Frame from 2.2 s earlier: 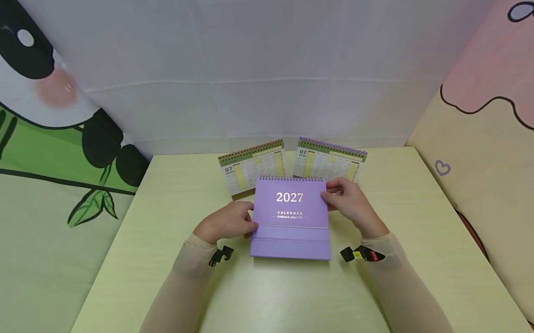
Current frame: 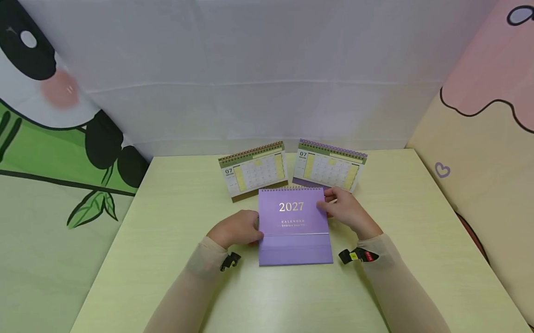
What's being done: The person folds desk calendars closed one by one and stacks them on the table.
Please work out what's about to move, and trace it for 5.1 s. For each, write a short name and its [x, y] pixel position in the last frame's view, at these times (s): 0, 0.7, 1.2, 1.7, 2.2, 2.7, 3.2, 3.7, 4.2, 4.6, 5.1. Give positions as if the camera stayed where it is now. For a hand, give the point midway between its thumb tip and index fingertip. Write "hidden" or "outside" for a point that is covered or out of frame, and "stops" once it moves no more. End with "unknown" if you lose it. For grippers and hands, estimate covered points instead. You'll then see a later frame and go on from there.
left hand: [250, 235] [252, 235] [252, 234] [271, 205] [287, 209] [285, 214] [286, 221] unknown
right hand: [311, 201] [311, 205] [311, 204] [308, 186] [294, 202] [288, 215] [288, 221] [286, 225] unknown

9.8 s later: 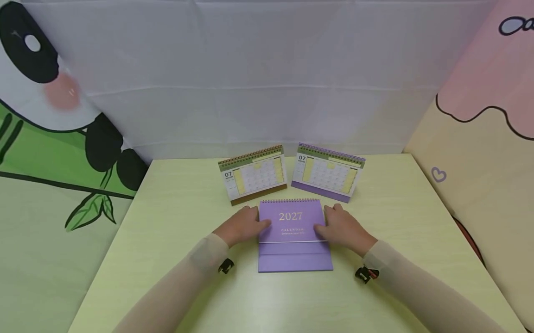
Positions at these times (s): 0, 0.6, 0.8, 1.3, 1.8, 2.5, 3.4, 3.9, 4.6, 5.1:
purple 2027 desk calendar: [293, 235] [292, 235] [292, 235] [292, 232] [293, 230] [292, 225] [284, 226] [277, 226] [264, 229] [253, 231]
left hand: [259, 223] [258, 227] [258, 227] [257, 223] [257, 218] [253, 209] [244, 211] [238, 212] [227, 215] [220, 218]
right hand: [311, 220] [309, 225] [310, 225] [310, 216] [313, 214] [314, 210] [305, 210] [298, 210] [287, 213] [276, 217]

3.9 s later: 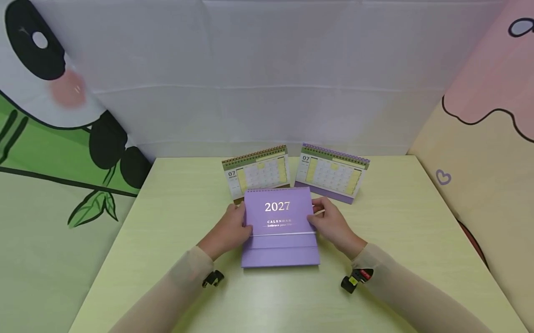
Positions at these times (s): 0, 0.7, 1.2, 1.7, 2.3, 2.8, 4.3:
purple 2027 desk calendar: [279, 227] [266, 229] [255, 232] [246, 234] [237, 238] [232, 240] [227, 243]
left hand: [240, 212] [229, 215] [222, 218] [214, 222] [208, 228] [203, 230] [198, 237]
right hand: [301, 210] [289, 213] [279, 217] [271, 220] [263, 225] [257, 226] [251, 232]

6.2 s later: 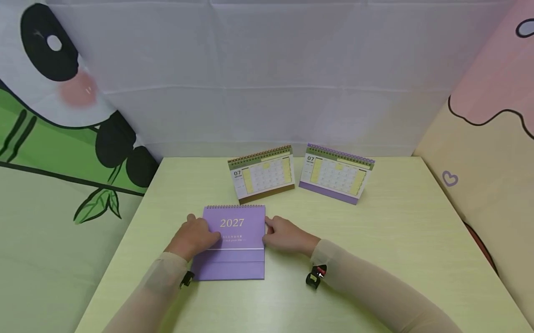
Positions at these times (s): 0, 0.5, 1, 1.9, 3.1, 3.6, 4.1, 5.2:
left hand: [203, 235] [209, 212] [216, 194] [224, 181] unknown
right hand: [257, 233] [266, 222] [282, 198] [283, 169] stops

